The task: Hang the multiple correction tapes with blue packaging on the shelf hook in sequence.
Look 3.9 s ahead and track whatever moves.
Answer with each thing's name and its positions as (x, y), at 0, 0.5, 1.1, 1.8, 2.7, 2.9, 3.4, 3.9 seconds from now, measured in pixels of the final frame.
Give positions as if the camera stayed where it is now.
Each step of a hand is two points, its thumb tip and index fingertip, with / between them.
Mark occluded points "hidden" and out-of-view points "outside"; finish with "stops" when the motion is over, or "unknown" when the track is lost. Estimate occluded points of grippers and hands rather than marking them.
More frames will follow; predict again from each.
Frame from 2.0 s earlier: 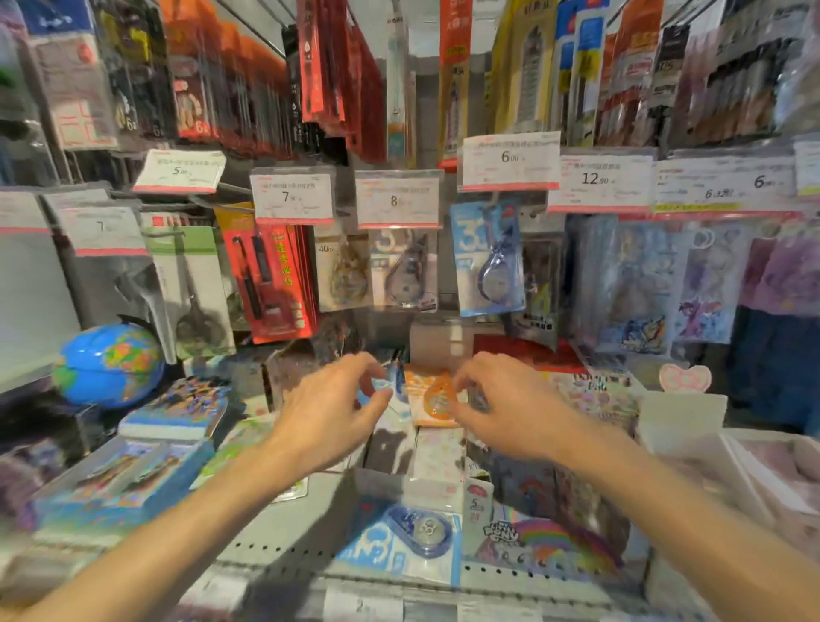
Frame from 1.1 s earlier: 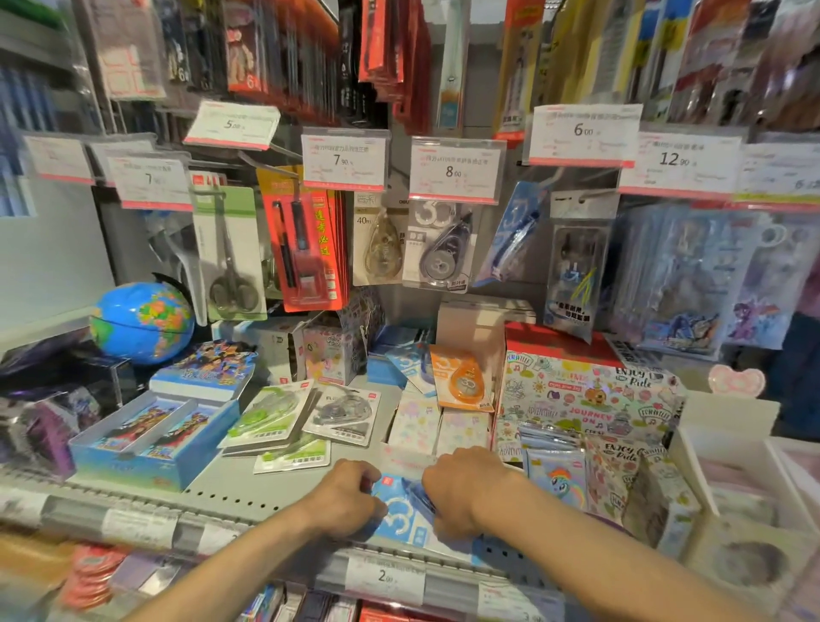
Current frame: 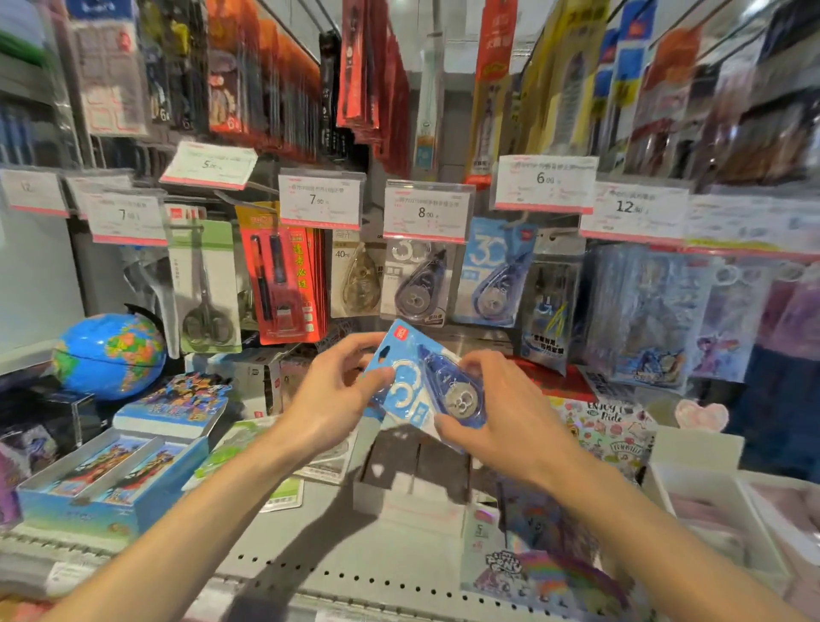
blue correction tape pack: (425, 381) (548, 321) (555, 294) (534, 275) (507, 280) (505, 279) (494, 267) (494, 267)
left hand: (390, 368)/(395, 339) (490, 280)/(490, 252) (490, 187)/(500, 169) (491, 190)/(499, 163) (481, 280)/(474, 284) (472, 283)/(475, 291) (399, 365)/(398, 368) (383, 404)/(377, 412)
right hand: (436, 417)/(457, 364) (535, 365)/(582, 319) (539, 326)/(598, 290) (519, 302)/(579, 277) (522, 295)/(541, 295) (517, 296)/(531, 306) (482, 379)/(495, 354) (450, 425)/(470, 424)

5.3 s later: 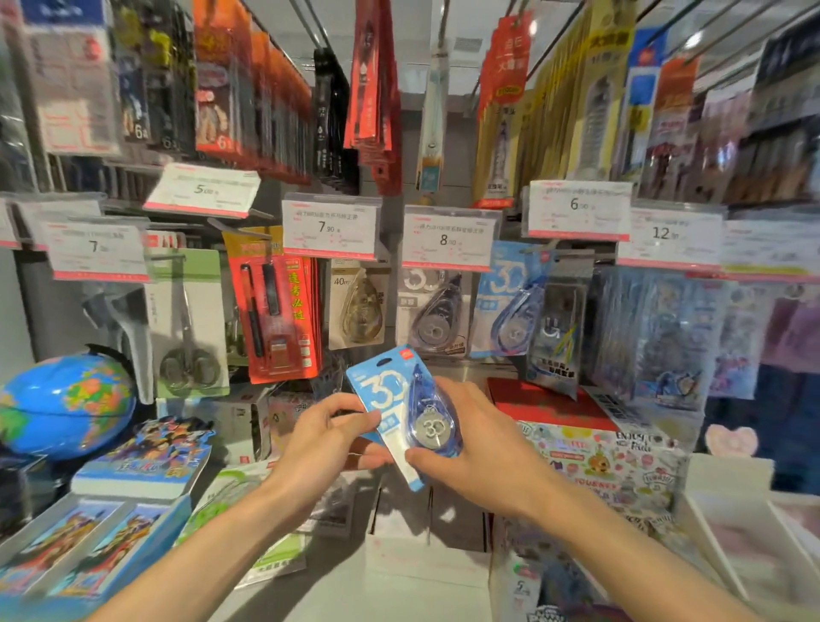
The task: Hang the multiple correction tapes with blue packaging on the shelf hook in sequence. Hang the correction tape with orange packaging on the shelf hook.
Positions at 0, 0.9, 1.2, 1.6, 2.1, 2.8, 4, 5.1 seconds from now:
blue correction tape pack: (405, 414) (603, 347) (601, 329) (584, 309) (547, 307) (526, 305) (508, 301) (508, 301)
orange correction tape pack: (448, 449) (448, 449) (448, 449) (448, 449) (448, 449) (448, 449) (445, 456) (425, 478)
white 6.00 price tag: (579, 210) (582, 208) (591, 197) (586, 199) (585, 203) (578, 210) stops
left hand: (379, 416)/(377, 415) (532, 239)/(538, 208) (541, 206)/(539, 189) (538, 210)/(539, 185) (532, 223)/(541, 193) (492, 336)/(490, 300) (422, 461)/(404, 458) (397, 491)/(397, 492)
right hand: (411, 451)/(414, 380) (577, 402)/(624, 326) (571, 385)/(627, 305) (554, 363)/(618, 281) (526, 348)/(575, 293) (531, 333)/(561, 295) (490, 442)/(490, 413) (472, 447)/(470, 416)

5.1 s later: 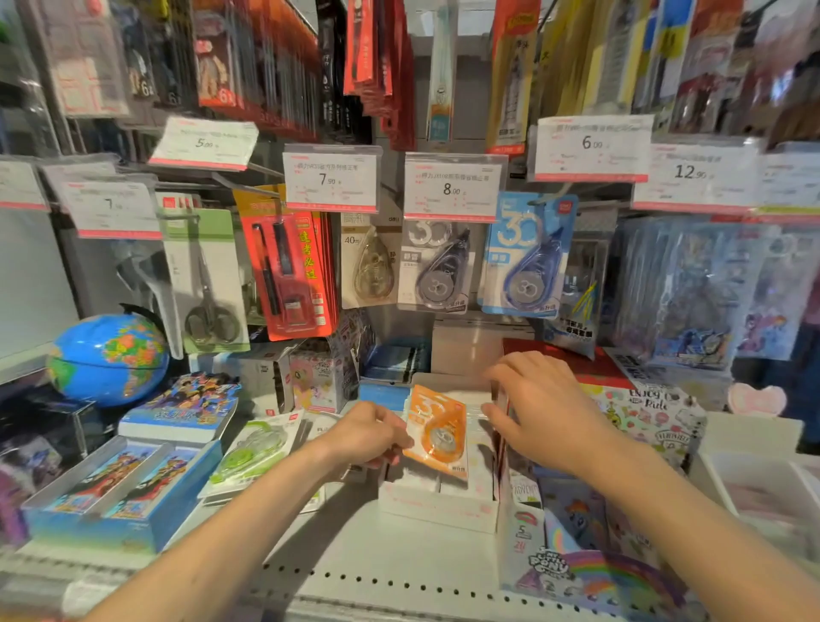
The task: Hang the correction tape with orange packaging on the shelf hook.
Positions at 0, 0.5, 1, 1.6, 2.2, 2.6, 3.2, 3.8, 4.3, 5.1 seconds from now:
orange correction tape pack: (437, 431) (414, 417) (431, 395) (415, 387) (314, 375) (321, 367) (531, 314) (568, 266) (552, 263) (518, 256)
white 6.00 price tag: (593, 149) (593, 149) (593, 149) (593, 149) (593, 149) (593, 149) (593, 149) (603, 135) (600, 138) (589, 147)
left hand: (408, 442)/(408, 443) (387, 455)/(385, 442) (406, 427)/(405, 429) (385, 392)/(383, 392) (299, 375)/(299, 378) (302, 367)/(301, 371) (463, 235)/(462, 201) (539, 141)/(546, 125) (530, 150)/(546, 127) (332, 298)/(354, 269)
right hand: (480, 401)/(480, 372) (431, 424)/(434, 386) (422, 442)/(430, 359) (408, 435)/(407, 357) (295, 422)/(319, 353) (305, 417)/(322, 345) (511, 372)/(537, 288) (543, 328)/(583, 228) (526, 317)/(565, 221) (475, 359)/(508, 295)

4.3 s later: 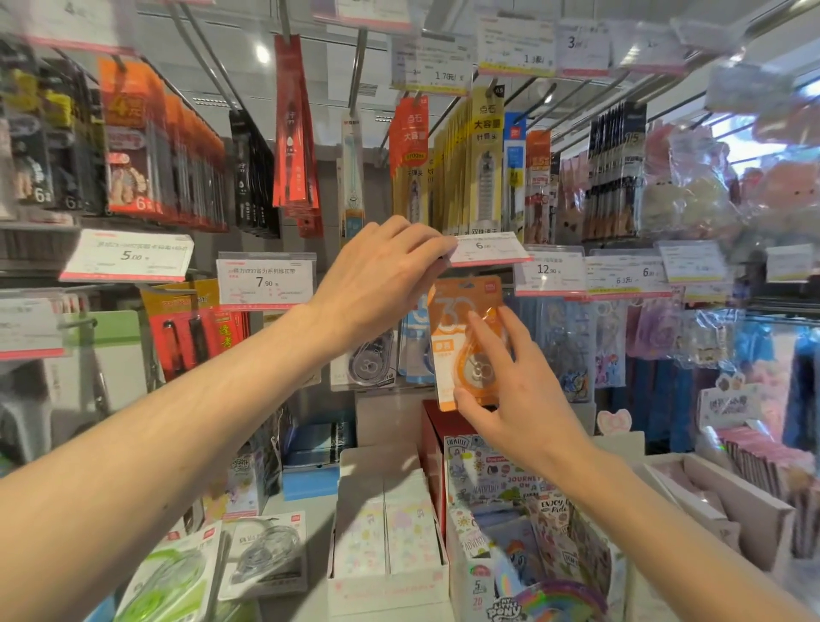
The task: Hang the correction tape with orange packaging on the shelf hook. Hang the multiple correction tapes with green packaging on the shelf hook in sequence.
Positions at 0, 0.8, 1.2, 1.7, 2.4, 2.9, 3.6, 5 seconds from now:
orange correction tape pack: (468, 341) (442, 334) stops
green correction tape pack: (170, 576) (170, 576) (170, 576) (171, 584) (254, 534) (279, 479) (333, 384) (290, 346)
white 7.90 price tag: (265, 283) (265, 283) (265, 283) (265, 283) (265, 283) (265, 283) (265, 283) (281, 268)
left hand: (442, 259)/(448, 240) (277, 396)/(297, 364) (154, 572)/(164, 537) (145, 602)/(151, 583) (217, 525)/(207, 500) (252, 465)/(243, 443) (208, 323)/(226, 296) (209, 279)/(227, 255)
right hand: (454, 388)/(472, 308) (415, 430)/(433, 368) (258, 534)/(268, 518) (189, 609)/(207, 587) (306, 557)/(300, 528) (246, 515)/(308, 423) (316, 426)/(362, 349) (258, 372)/(316, 339)

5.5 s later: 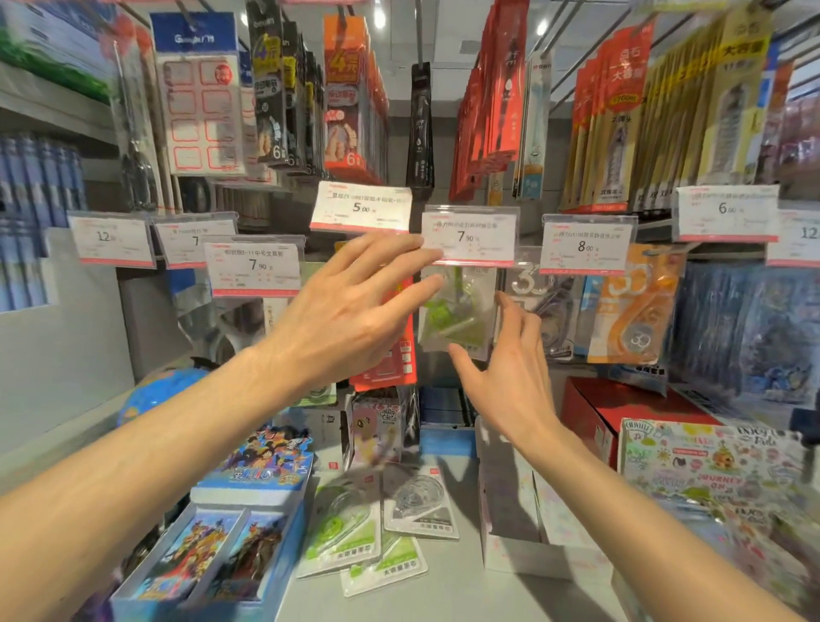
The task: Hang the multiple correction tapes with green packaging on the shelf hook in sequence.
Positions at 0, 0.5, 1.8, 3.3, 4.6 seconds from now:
green correction tape pack: (343, 522) (349, 517) (432, 461) (552, 363) (468, 319)
white 7.90 price tag: (469, 239) (469, 239) (469, 239) (469, 239) (480, 221)
left hand: (398, 298)/(422, 270) (338, 512)/(341, 490) (420, 479)/(417, 438) (431, 281)/(450, 238) (434, 227)/(445, 212)
right hand: (453, 344)/(504, 294) (404, 504)/(401, 516) (488, 512)/(478, 478) (547, 407)/(583, 317) (449, 324)/(513, 268)

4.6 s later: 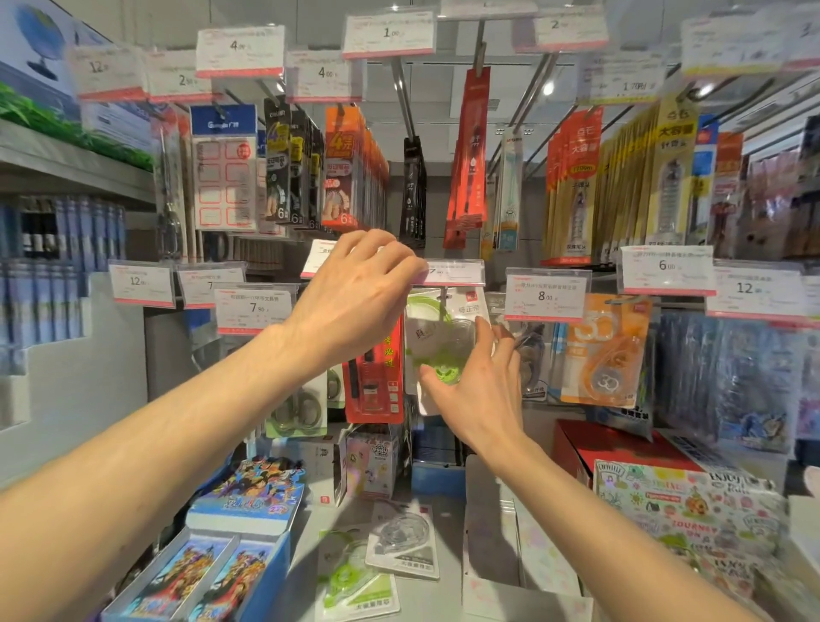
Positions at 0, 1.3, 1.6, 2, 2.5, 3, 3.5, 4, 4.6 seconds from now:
green correction tape pack: (356, 575) (356, 571) (356, 568) (349, 554) (363, 520) (449, 518) (492, 488) (506, 407) (457, 367)
gray correction tape pack: (402, 539) (396, 530) (409, 535) (413, 536) (416, 538) (421, 540) (427, 543) stops
left hand: (406, 279)/(417, 266) (367, 561)/(330, 552) (362, 573)/(335, 561) (356, 564)/(333, 523) (366, 538)/(351, 499) (419, 490)/(423, 489) (453, 461)/(458, 466) (410, 326)/(415, 289) (408, 270)/(413, 265)
right hand: (424, 364)/(485, 314) (408, 569)/(388, 533) (422, 560)/(411, 536) (437, 570)/(430, 562) (389, 504)/(401, 483) (456, 502)/(474, 467) (470, 515)/(499, 427) (491, 454)/(522, 363) (432, 401)/(473, 324)

